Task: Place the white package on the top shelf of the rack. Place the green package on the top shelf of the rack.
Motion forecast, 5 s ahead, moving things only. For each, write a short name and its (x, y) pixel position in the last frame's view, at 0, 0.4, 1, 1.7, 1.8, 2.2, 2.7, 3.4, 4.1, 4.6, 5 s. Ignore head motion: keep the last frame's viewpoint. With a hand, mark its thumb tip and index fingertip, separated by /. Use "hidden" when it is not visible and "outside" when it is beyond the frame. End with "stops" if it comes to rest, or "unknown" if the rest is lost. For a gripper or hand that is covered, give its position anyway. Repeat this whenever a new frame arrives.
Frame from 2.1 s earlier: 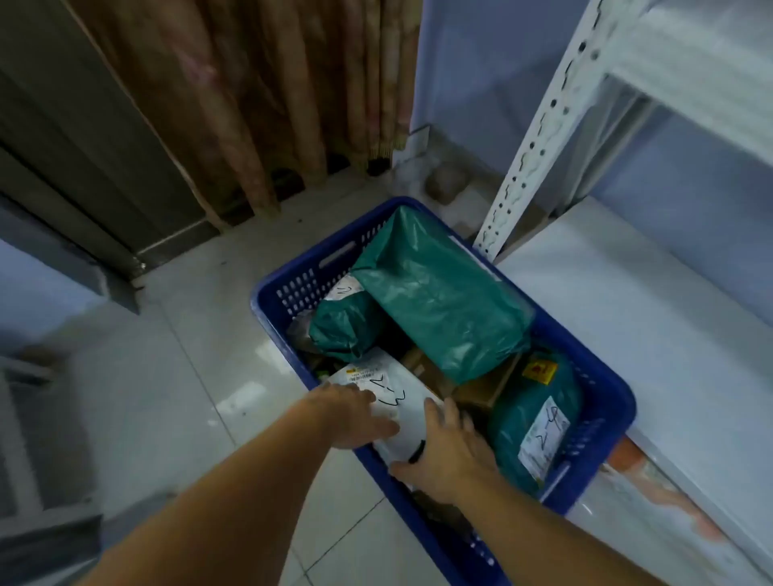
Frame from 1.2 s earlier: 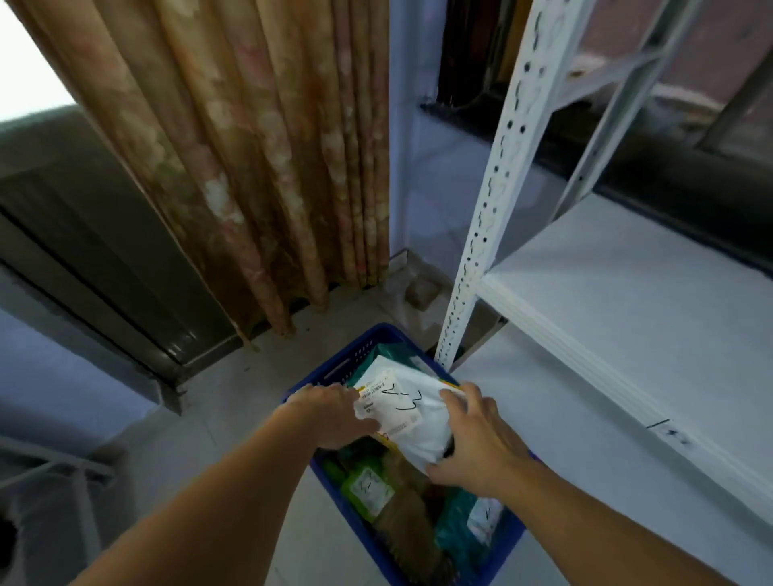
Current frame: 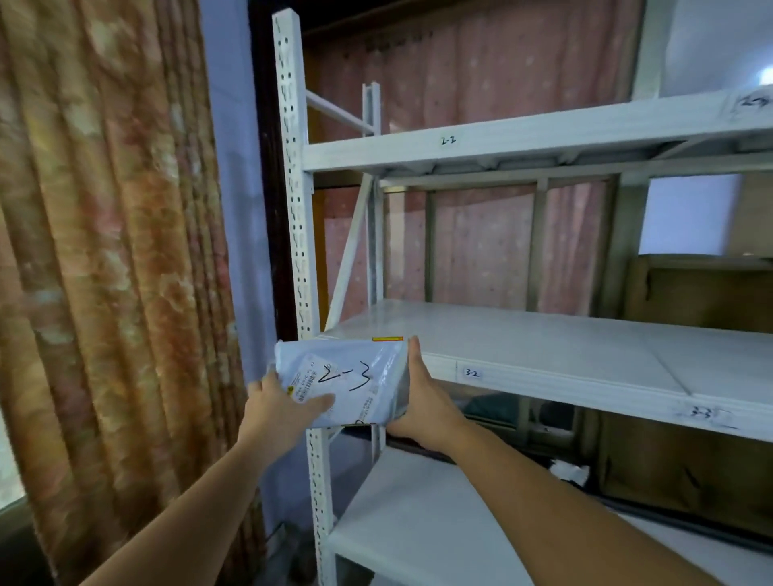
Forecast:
white package marked 2-3: (342, 382) (460, 386) outside outside outside outside outside outside outside hidden hidden
left hand: (332, 392)/(276, 372) (438, 399)/(390, 356) (744, 456)/(649, 399) outside outside outside outside outside (756, 368)/(658, 336) (577, 526)/(505, 490) outside
right hand: (382, 422)/(411, 335) (485, 421)/(533, 355) outside outside outside outside outside outside outside (662, 529)/(633, 480) outside

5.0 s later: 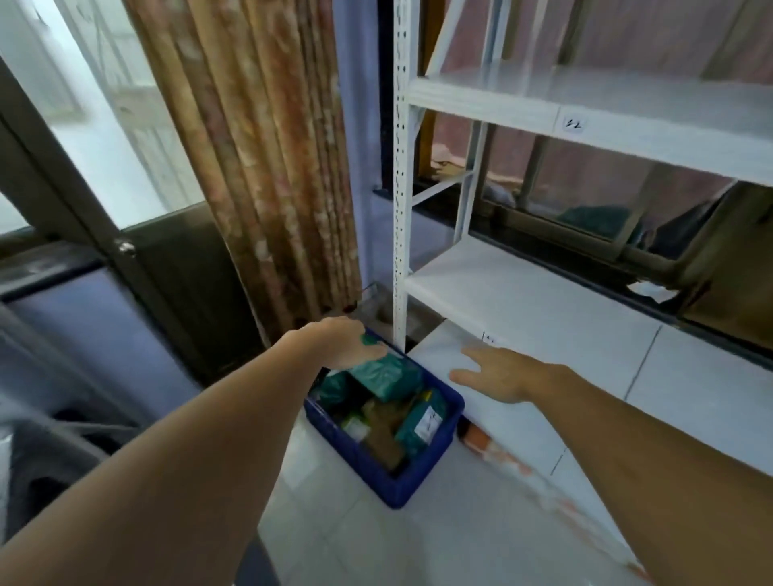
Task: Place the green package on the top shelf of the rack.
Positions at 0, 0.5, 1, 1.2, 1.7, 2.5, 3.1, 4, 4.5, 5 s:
large green package marked 2-3: (386, 376) (386, 376) (386, 376) (386, 376) (379, 377) (331, 277) (273, 33) outside outside outside
left hand: (389, 348)/(358, 336) (365, 342)/(346, 342) (367, 331)/(356, 332) (367, 336)/(354, 333) (378, 337)/(355, 334) (317, 228)/(293, 234) outside outside outside outside
right hand: (450, 371)/(465, 344) (400, 351)/(411, 339) (395, 336)/(406, 335) (396, 350)/(411, 348) (386, 361)/(403, 379) (356, 255)/(365, 281) (322, 62)/(335, 64) outside outside outside

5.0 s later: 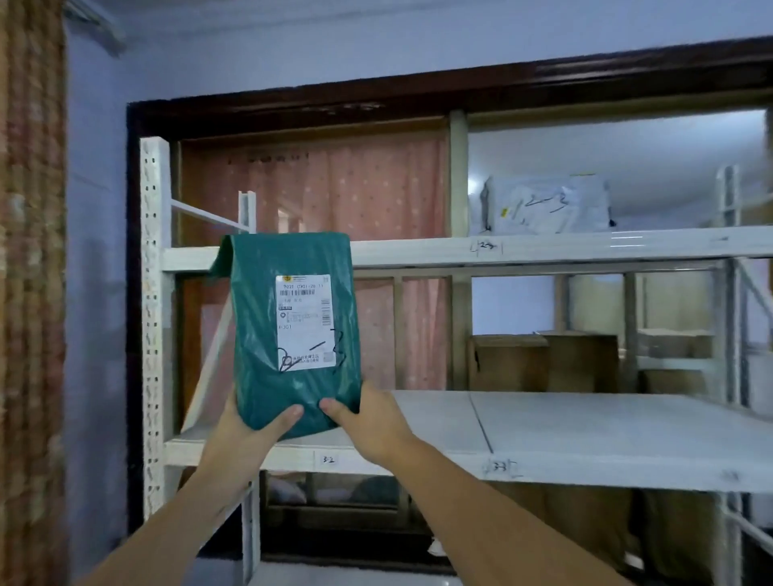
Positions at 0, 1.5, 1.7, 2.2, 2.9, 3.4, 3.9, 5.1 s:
large green package marked 2-3: (295, 332) outside outside (733, 121) (666, 168) (620, 170) (566, 173) (632, 160)
left hand: (308, 408)/(264, 373) outside/(719, 163) (750, 144)/(694, 160) (680, 163)/(649, 172) (622, 205)/(599, 201) (576, 213)/(555, 199) (526, 215)/(504, 196) (593, 333)/(532, 322)
right hand: (321, 398)/(336, 385) outside outside (730, 168)/(728, 167) (654, 211)/(660, 205) (605, 218)/(618, 212) (557, 220)/(563, 217) (662, 330)/(639, 305)

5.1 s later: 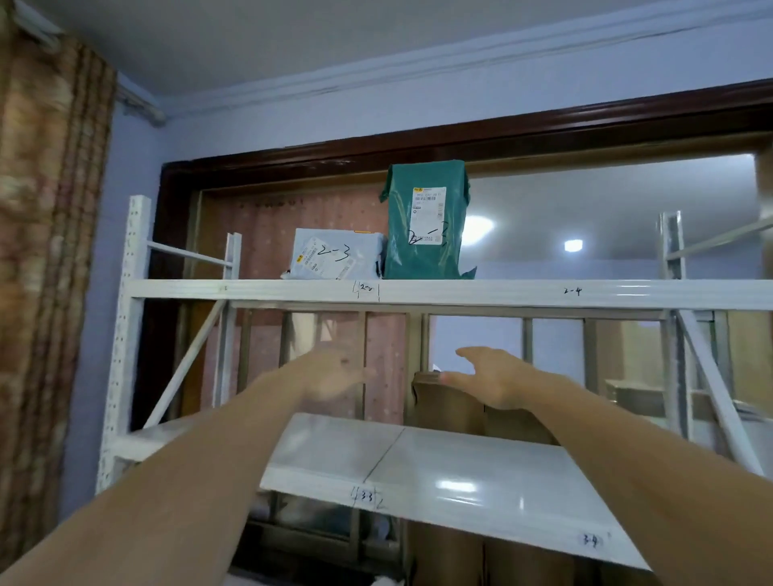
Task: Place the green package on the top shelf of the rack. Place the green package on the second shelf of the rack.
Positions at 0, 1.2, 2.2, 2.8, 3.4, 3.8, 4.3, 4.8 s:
green package marked 3-2: hidden outside outside outside outside outside outside (55, 458)
left hand: (374, 369)/(352, 357) outside outside outside outside outside outside (18, 449)/(28, 461)
right hand: (440, 371)/(456, 348) outside outside outside outside outside outside (40, 453)/(41, 463)

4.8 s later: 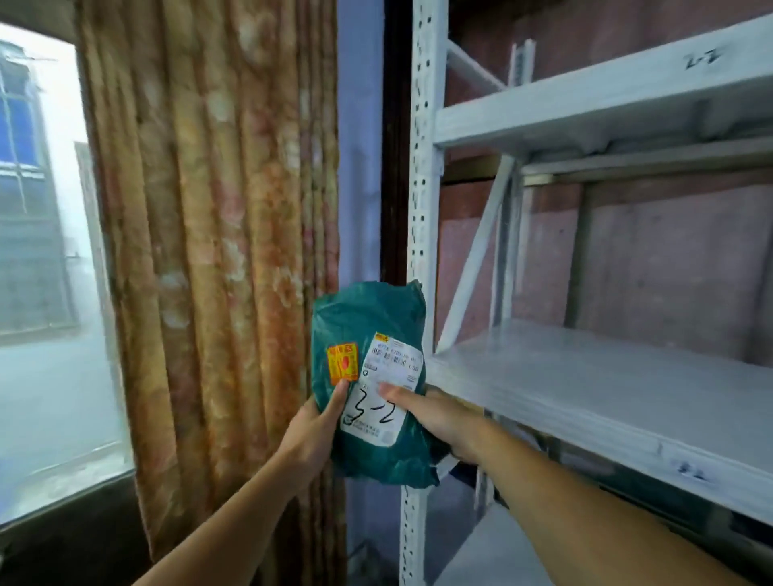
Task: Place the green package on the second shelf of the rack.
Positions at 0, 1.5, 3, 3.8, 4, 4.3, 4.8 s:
green package marked 3-2: (372, 383) outside (610, 329) (490, 323) (495, 321) (499, 318) (480, 312)
left hand: (352, 379)/(358, 392) outside (562, 316)/(565, 320) (445, 310)/(448, 322) (445, 311)/(447, 322) (437, 316)/(442, 331) (437, 387)/(416, 381)
right hand: (378, 390)/(375, 399) outside (602, 389)/(622, 355) (476, 368)/(488, 342) (479, 369)/(497, 338) (472, 370)/(493, 338) (505, 409)/(529, 379)

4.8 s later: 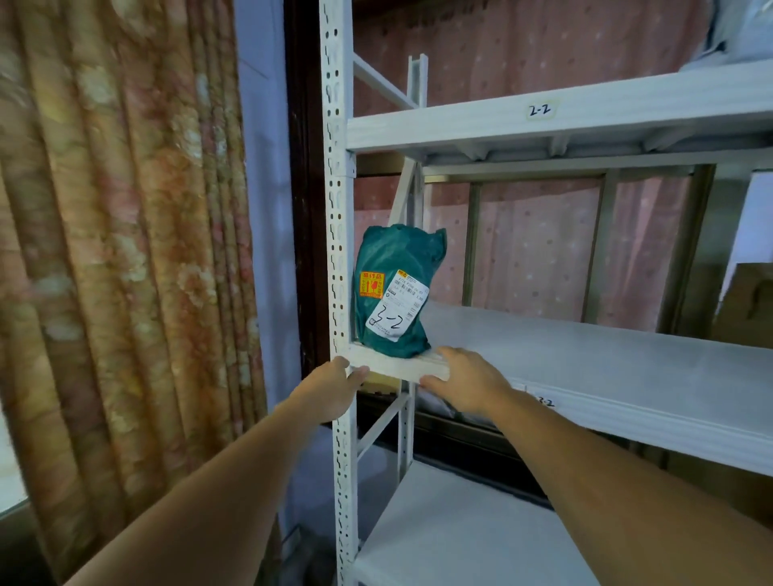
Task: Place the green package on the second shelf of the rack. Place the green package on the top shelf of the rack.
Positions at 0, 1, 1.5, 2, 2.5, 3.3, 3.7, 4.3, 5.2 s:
green package marked 2-4: hidden outside outside outside outside outside outside outside (637, 513)
left hand: (364, 365)/(344, 363) outside outside outside outside outside outside outside/(237, 585) (564, 475)/(544, 493)
right hand: (420, 376)/(436, 350) outside outside outside outside outside outside outside (719, 558)/outside

